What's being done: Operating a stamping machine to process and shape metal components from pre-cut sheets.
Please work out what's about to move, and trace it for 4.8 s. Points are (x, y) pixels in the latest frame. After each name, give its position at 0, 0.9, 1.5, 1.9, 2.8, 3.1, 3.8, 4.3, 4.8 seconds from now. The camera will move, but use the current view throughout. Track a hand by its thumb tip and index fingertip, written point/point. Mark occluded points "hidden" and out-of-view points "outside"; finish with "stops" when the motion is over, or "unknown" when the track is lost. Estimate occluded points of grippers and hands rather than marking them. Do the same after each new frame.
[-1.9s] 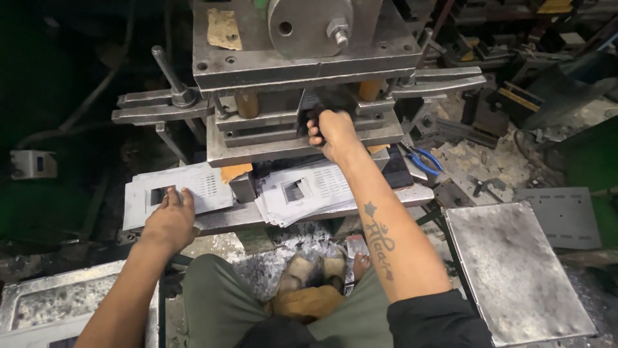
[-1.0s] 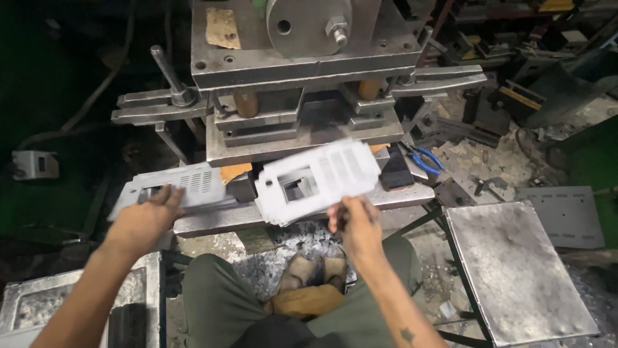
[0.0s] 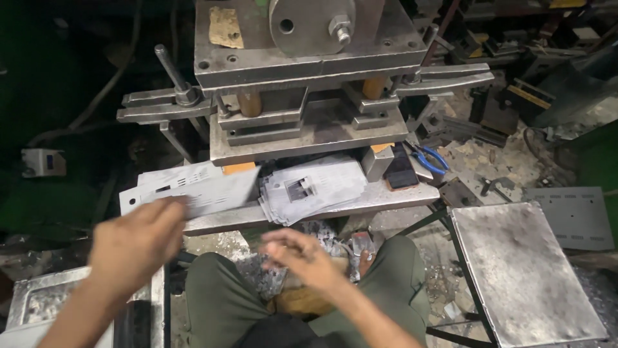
slotted metal plate: (195, 192) (321, 139) (322, 100) (322, 97) (316, 105) (310, 133) (313, 182) stops
slotted metal plate: hidden (183, 185) (183, 185) (183, 185) (183, 185) (183, 185) (210, 190) (313, 141) (308, 115)
left hand: (179, 218)/(180, 205) (241, 190)/(222, 165) (209, 222)/(186, 185) (211, 224)/(187, 185) (198, 220)/(185, 186) (188, 208)/(186, 186) (201, 212)/(217, 184) (228, 204)/(198, 166) (211, 218)/(190, 182)
right hand: (272, 247)/(263, 236) (357, 139)/(363, 139) (314, 115)/(310, 114) (323, 116)/(315, 109) (324, 112)/(316, 107) (331, 140)/(325, 149) (273, 220)/(275, 205) (354, 148)/(355, 153) (324, 116)/(317, 124)

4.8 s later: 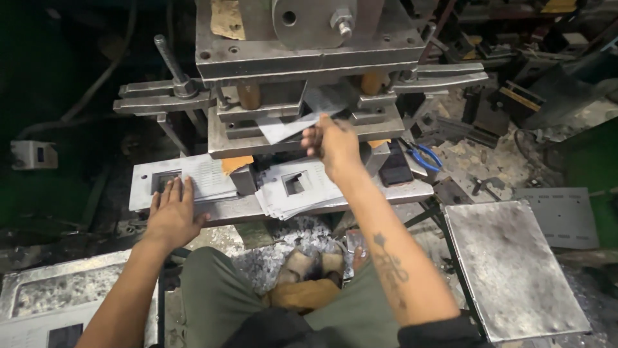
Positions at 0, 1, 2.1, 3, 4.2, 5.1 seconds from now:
slotted metal plate: (307, 116) (321, 95) (319, 105) (313, 181) (309, 184) (309, 184)
slotted metal plate: (182, 181) (182, 181) (182, 181) (181, 179) (312, 125) (320, 98)
left hand: (207, 217)/(186, 180) (206, 218)/(185, 182) (200, 219)/(185, 183) (169, 205)/(172, 189) (218, 196)/(194, 168) (212, 227)/(191, 188)
right hand: (324, 117)/(317, 126) (326, 113)/(323, 103) (320, 118)/(312, 111) (331, 205)/(328, 205) (338, 133)/(336, 137) (319, 119)/(311, 112)

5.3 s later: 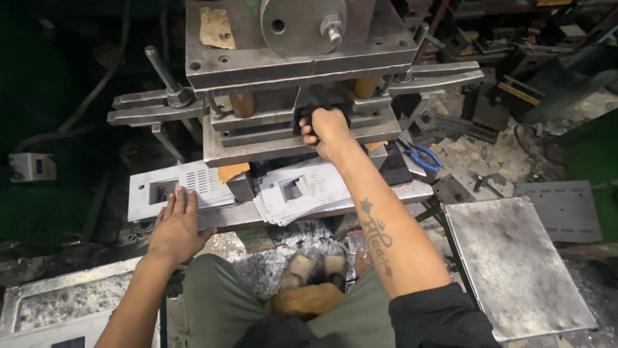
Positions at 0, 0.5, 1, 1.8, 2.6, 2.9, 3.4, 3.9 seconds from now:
slotted metal plate: (315, 102) (316, 107) (302, 132) (306, 191) stops
slotted metal plate: (181, 189) (181, 189) (181, 189) (131, 167) (315, 143) (318, 109) (315, 104) (315, 104)
left hand: (213, 233)/(189, 195) (211, 232)/(189, 195) (202, 228)/(189, 194) (157, 212)/(136, 200) (214, 203)/(183, 179) (212, 226)/(189, 190) stops
right hand: (315, 122)/(305, 114) (316, 124)/(309, 115) (322, 136)/(316, 143) (312, 213)/(306, 222) (332, 143)/(335, 150) (313, 135)/(307, 134) (321, 120)/(316, 114) (317, 124)/(307, 117)

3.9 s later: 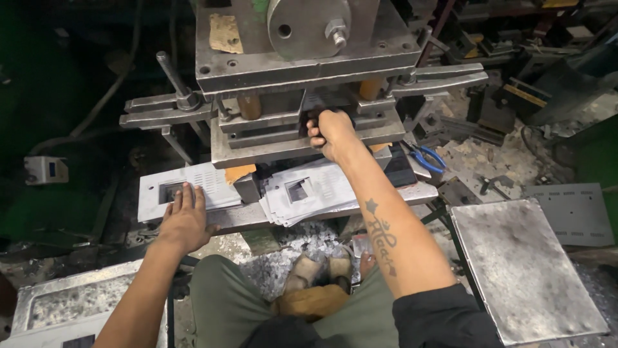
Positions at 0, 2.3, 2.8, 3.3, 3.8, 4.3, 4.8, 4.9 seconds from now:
slotted metal plate: (320, 103) (313, 186) stops
slotted metal plate: (190, 189) (190, 189) (190, 189) (190, 189) (186, 188) (136, 175) (223, 165) (289, 187)
left hand: (217, 227)/(196, 190) (200, 48)/(197, 36) unknown
right hand: (322, 123)/(312, 116) (345, 191)/(336, 204) (344, 226)/(337, 237) (349, 228)/(340, 239) (360, 234)/(350, 243) (316, 226)/(306, 235) (294, 223)/(284, 204) (309, 215)/(298, 211)

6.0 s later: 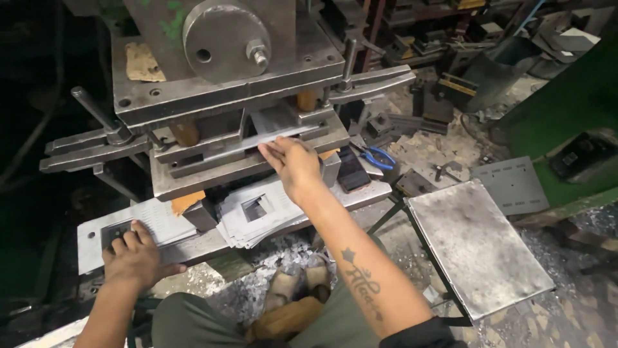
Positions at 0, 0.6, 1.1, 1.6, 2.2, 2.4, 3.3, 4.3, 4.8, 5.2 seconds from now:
slotted metal plate: (261, 133) (259, 126) (259, 125) (255, 132) (264, 183) (264, 210) (264, 210) (264, 210) (264, 210) hidden
slotted metal plate: (133, 230) (133, 230) (133, 230) (133, 230) (77, 272) (85, 261) (255, 122) (252, 133) (243, 161) (247, 220)
slotted metal plate: hidden hidden hidden hidden (118, 236) (118, 236) (118, 236) (127, 235) (105, 248) (84, 254)
left hand: (186, 265)/(134, 223) (191, 269)/(130, 224) (191, 268)/(130, 226) (171, 238)/(129, 225) (10, 310)/(24, 300) (32, 325)/(43, 312) (187, 211)/(196, 205) (70, 274)/(72, 271) (29, 285)/(33, 290) (27, 309)/(27, 310)
right hand: (282, 138)/(279, 141) (276, 135)/(262, 131) (261, 137)/(253, 140) (261, 141)/(254, 137) (287, 199)/(282, 202) (292, 223)/(290, 230) (259, 138)/(255, 137) (264, 140)/(252, 138) (273, 161)/(270, 161) (290, 228)/(286, 234)

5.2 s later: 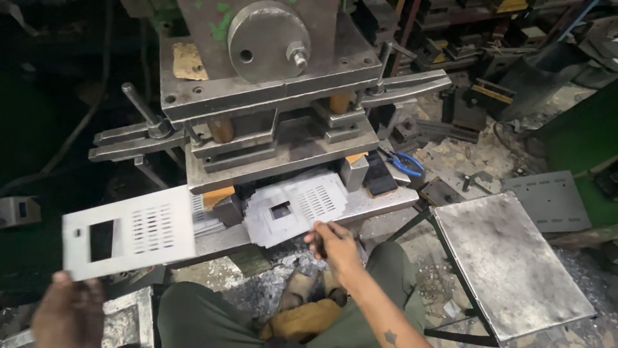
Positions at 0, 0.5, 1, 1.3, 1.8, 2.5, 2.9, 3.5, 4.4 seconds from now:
slotted metal plate: (129, 233) (286, 166) (293, 159) (295, 121) (296, 118) (294, 127) (283, 153) (294, 205) (294, 205)
slotted metal plate: (197, 209) (197, 209) (197, 209) (197, 209) (197, 209) (166, 219) (165, 220) (161, 224) (144, 226)
left hand: (77, 279)/(77, 281) (229, 206)/(235, 203) (229, 194)/(243, 193) (228, 220)/(242, 211) (108, 239)/(100, 232) (113, 256)/(114, 253) (115, 262)/(119, 261) (88, 291)/(101, 287) (99, 281)/(109, 280)
right hand: (319, 224)/(314, 231) (307, 193)/(297, 200) (305, 172)/(300, 174) (297, 137)/(286, 133) (301, 138)/(294, 130) (299, 135)/(292, 131) (306, 158)/(303, 159) (313, 221)/(308, 234) (310, 218)/(302, 217)

